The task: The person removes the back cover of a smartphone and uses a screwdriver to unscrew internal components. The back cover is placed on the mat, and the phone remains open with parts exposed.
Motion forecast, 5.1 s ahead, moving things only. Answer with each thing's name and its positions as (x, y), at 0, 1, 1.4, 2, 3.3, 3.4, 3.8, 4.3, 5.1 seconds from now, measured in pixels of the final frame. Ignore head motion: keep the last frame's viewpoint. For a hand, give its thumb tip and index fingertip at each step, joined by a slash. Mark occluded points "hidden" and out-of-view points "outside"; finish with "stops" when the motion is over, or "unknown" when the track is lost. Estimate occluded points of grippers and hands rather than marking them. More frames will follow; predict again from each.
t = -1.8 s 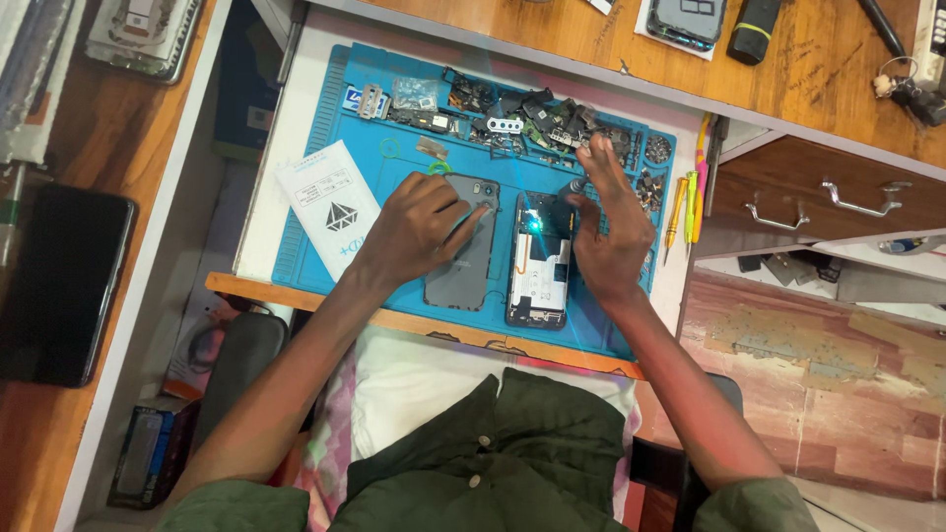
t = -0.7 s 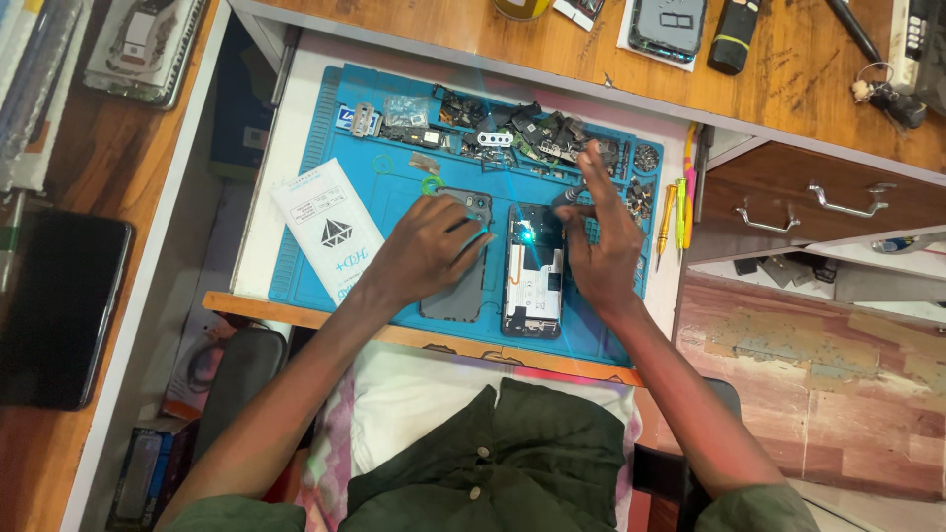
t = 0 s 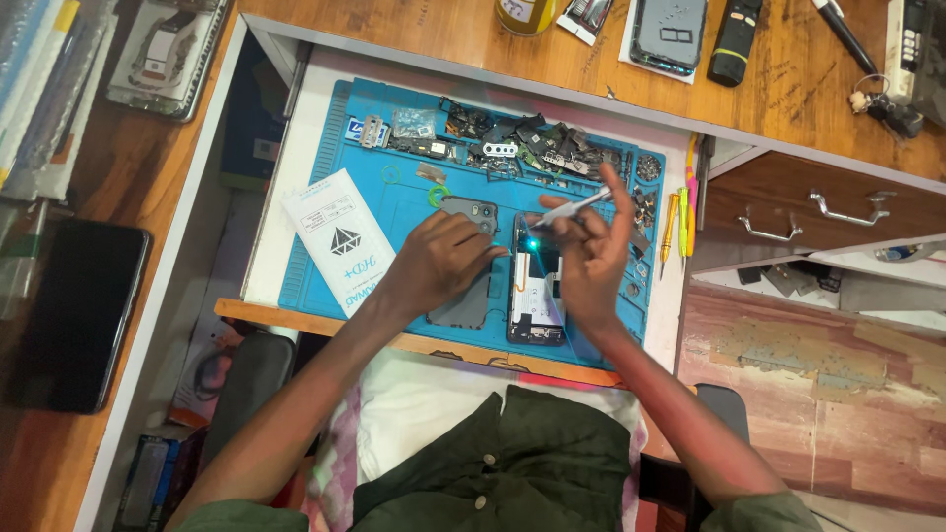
silver precision screwdriver: (571, 208) (548, 204) (551, 203) (568, 204) (551, 208) (546, 214) (559, 212) stops
left hand: (500, 258)/(481, 255) (483, 269)/(444, 277) (484, 253)/(450, 265) (468, 225)/(450, 237) (469, 232)/(459, 229) (469, 232)/(459, 229) (472, 231)/(462, 229) (473, 233)/(463, 233) (481, 239)/(468, 239)
right hand: (562, 221)/(606, 170) (528, 213)/(543, 180) (544, 211)/(547, 184) (593, 202)/(585, 160) (555, 219)/(551, 191) (573, 227)/(539, 203) (574, 227)/(562, 188) (582, 227)/(554, 190) (550, 223)/(560, 180)

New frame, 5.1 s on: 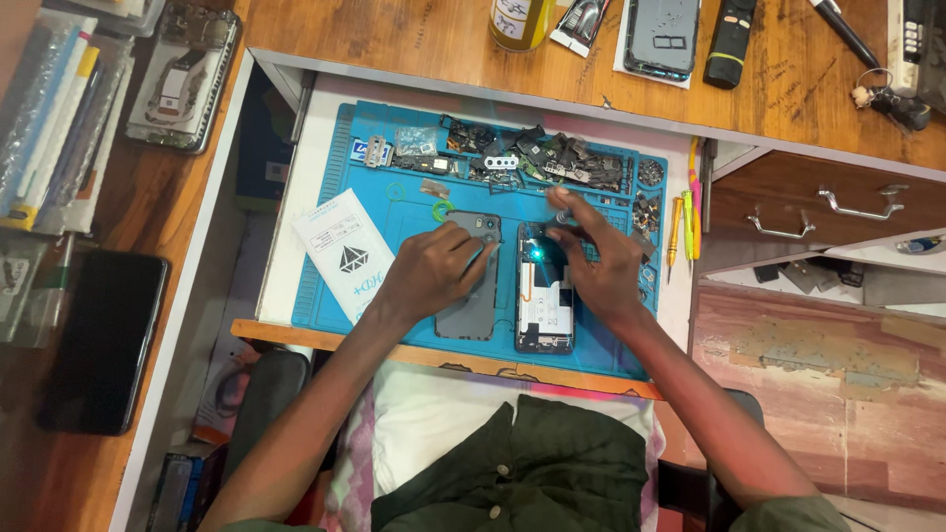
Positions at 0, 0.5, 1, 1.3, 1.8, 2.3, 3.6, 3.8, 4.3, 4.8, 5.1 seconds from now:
silver precision screwdriver: (560, 217) (548, 224) (581, 197) (559, 205) (550, 222) (569, 219) (574, 215) (571, 211) (561, 227) (595, 204) (591, 206)
left hand: (488, 252)/(475, 253) (507, 263)/(491, 258) (486, 284)/(479, 273) (485, 292)/(476, 277) (484, 258)/(467, 261) (484, 260)/(466, 262) (488, 267)/(468, 266) (492, 271)/(475, 269) (509, 270)/(499, 260) (493, 290)/(453, 294) (496, 289)/(448, 293)
right hand: (556, 233)/(563, 191) (541, 237)/(574, 182) (573, 207)/(597, 156) (542, 216)/(553, 185) (581, 237)/(538, 200) (584, 229)/(571, 195) (596, 223)/(584, 183) (562, 223)/(581, 178) (551, 241)/(586, 187) (585, 215)/(621, 163) (580, 216)/(607, 166)

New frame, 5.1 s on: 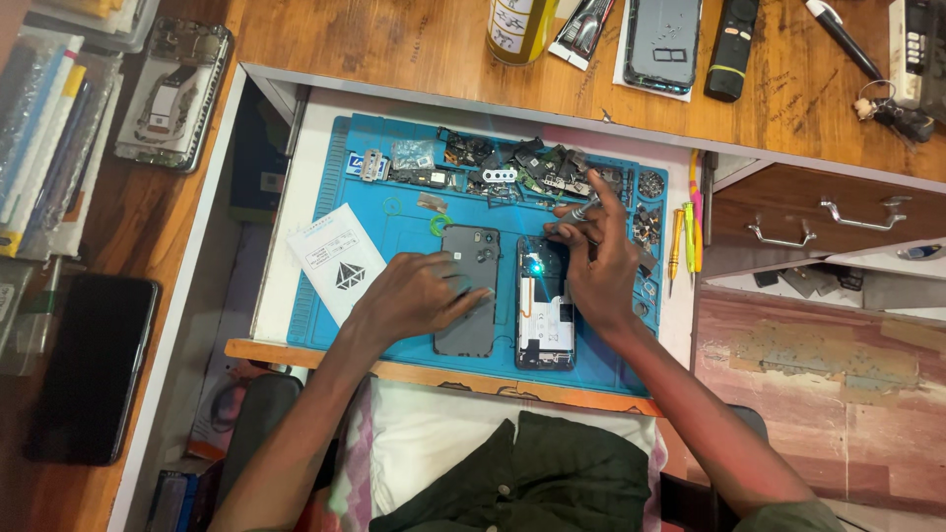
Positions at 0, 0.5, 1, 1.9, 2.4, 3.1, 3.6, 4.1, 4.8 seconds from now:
silver precision screwdriver: (578, 214) (578, 216) (559, 208) (530, 216) (537, 223) (538, 222) (540, 222) (557, 203) (527, 228)
left hand: (485, 298)/(438, 302) (481, 278)/(452, 284) (481, 279)/(449, 287) (484, 275)/(452, 286) (484, 276)/(451, 289) (484, 279)/(451, 290) (492, 275)/(482, 252) (484, 277)/(481, 256) (491, 273)/(484, 262)
right hand: (568, 224)/(593, 174) (571, 227)/(596, 175) (551, 217)/(579, 165) (562, 215)/(524, 183) (545, 232)/(533, 196) (575, 227)/(544, 187) (534, 234)/(558, 183) (548, 214)/(575, 163) (521, 240)/(549, 183)

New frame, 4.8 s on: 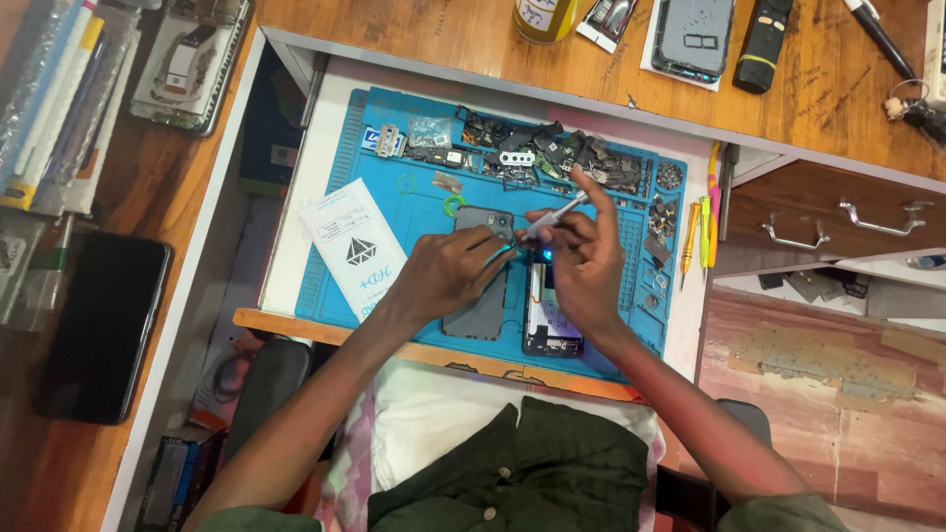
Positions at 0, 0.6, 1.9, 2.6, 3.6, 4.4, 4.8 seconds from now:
silver precision screwdriver: (551, 217) (579, 204) (546, 215) (555, 218) (565, 202) (568, 208) (544, 232)
left hand: (509, 260)/(502, 248) (501, 277)/(461, 282) (500, 259)/(476, 264) (501, 261)/(473, 267) (510, 262)/(494, 248) (499, 269)/(460, 280) (502, 267)/(464, 275)
right hand: (545, 229)/(578, 173) (571, 214)/(596, 164) (567, 217)/(540, 187) (589, 223)/(558, 188) (555, 215)/(593, 159) (563, 223)/(581, 164) (534, 255)/(539, 219)

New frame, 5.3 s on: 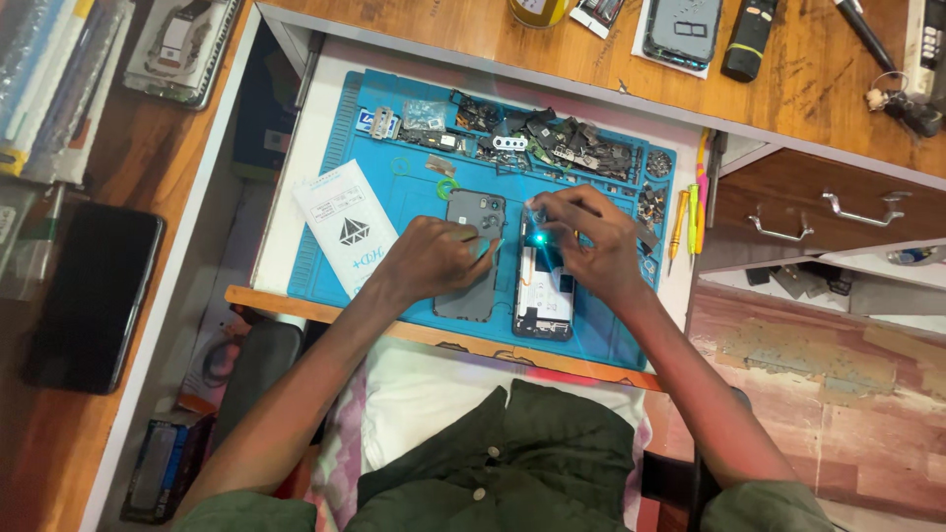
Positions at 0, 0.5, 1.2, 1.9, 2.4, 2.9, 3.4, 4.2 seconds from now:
silver precision screwdriver: (535, 214) (532, 216) (552, 210) (546, 206) (546, 206) (600, 242) (570, 268) (612, 260)
left hand: (497, 250)/(466, 257) (497, 251)/(468, 256) (497, 252)/(469, 256) (508, 254)/(482, 256) (504, 244)/(487, 242) (472, 239)/(450, 247) (520, 290)/(521, 278) (525, 304)/(525, 282)
right hand: (553, 224)/(532, 200) (560, 222)/(526, 194) (579, 215)/(544, 189) (544, 224)/(543, 177) (537, 217)/(574, 164) (592, 252)/(628, 201) (562, 281)/(588, 230) (599, 263)/(644, 221)

